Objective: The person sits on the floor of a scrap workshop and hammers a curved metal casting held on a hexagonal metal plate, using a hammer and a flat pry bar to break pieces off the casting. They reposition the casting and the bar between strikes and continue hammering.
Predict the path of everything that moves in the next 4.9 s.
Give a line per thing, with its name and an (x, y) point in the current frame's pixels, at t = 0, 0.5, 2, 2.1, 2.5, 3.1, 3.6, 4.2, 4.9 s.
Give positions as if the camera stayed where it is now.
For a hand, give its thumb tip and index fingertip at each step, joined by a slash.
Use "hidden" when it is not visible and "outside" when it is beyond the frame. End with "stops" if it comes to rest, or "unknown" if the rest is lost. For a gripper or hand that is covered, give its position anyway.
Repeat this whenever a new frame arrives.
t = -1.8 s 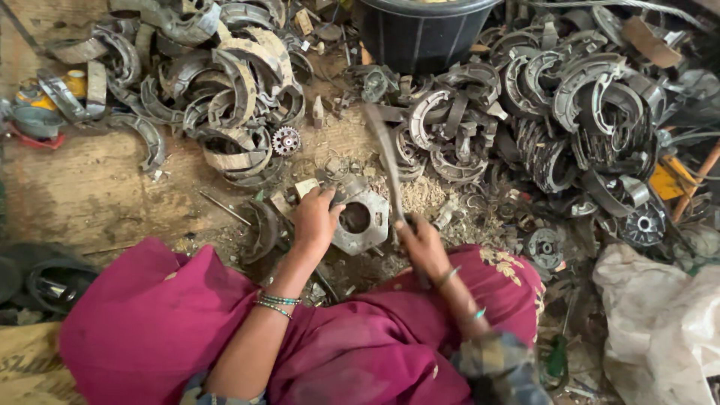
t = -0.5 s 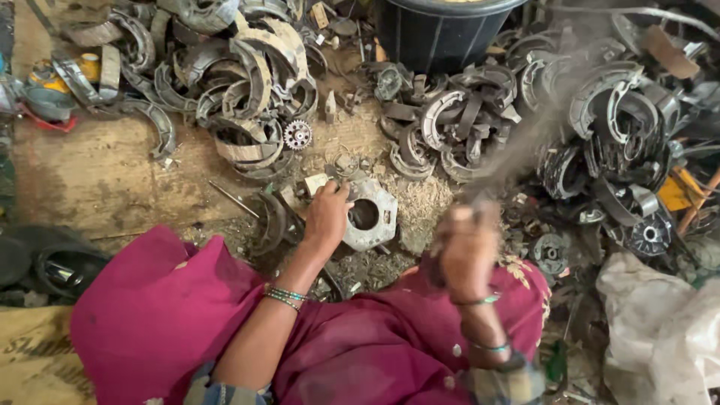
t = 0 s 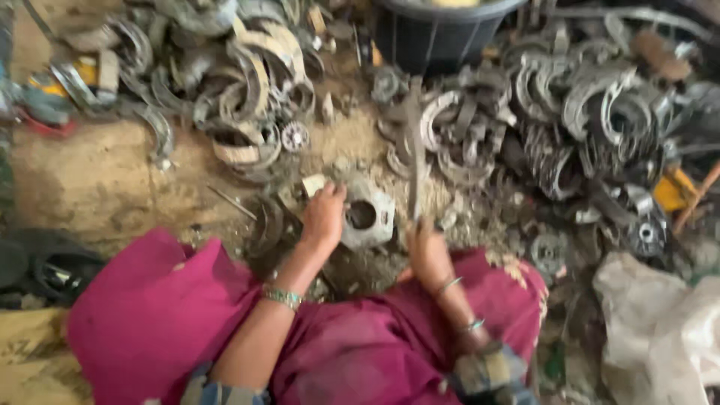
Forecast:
long flat metal bar: (415, 158) (383, 187) (554, 153) (602, 175) (423, 156) (399, 178) (430, 162) (455, 163) (374, 188)
right hand: (410, 232)/(414, 226) (389, 241)/(402, 226) (481, 212)/(477, 206) (500, 214)/(496, 204) (413, 225)/(422, 221) (396, 236)/(408, 230) (400, 226)/(413, 220) (417, 228)/(425, 217) (405, 233)/(414, 234)

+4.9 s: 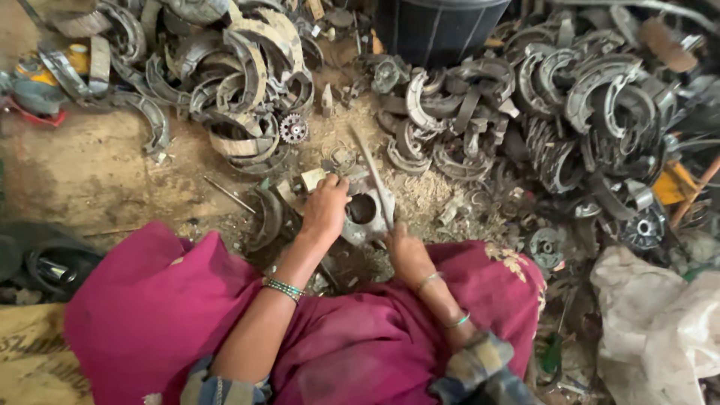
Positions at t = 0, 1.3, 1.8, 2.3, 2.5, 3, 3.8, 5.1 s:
long flat metal bar: (375, 180) (386, 177) (554, 212) (616, 198) (428, 154) (605, 226) (390, 182) (390, 185)
curved metal brake shoe casting: (339, 183) (344, 183) (341, 185) (340, 185) (341, 184) (338, 183) (345, 189) (320, 165)
left hand: (348, 199)/(345, 185) (349, 199)/(349, 183) (348, 199)/(347, 184) (349, 201)/(347, 186) (350, 200)/(348, 183) (344, 196)/(343, 180) (355, 199)/(346, 177) (331, 170)/(313, 158)
right hand: (405, 225)/(414, 226) (397, 227)/(404, 220) (434, 218)/(439, 211) (511, 212)/(502, 205) (410, 221)/(420, 216) (470, 215)/(466, 209) (389, 230)/(397, 229) (384, 229)/(394, 226)

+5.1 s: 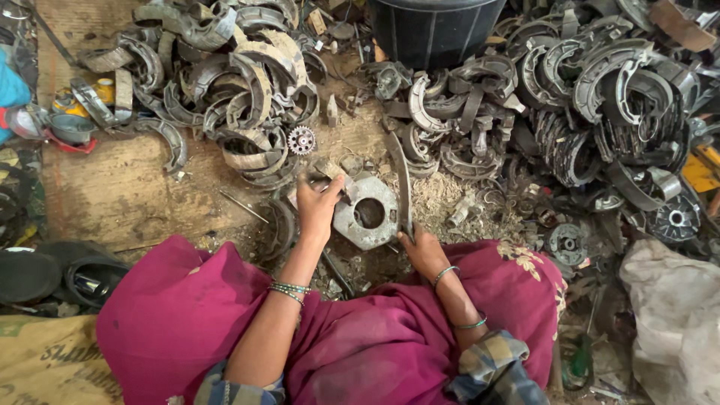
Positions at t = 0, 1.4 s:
curved metal brake shoe casting: (331, 174) (348, 188)
left hand: (342, 178)/(324, 168) (342, 173)/(335, 196)

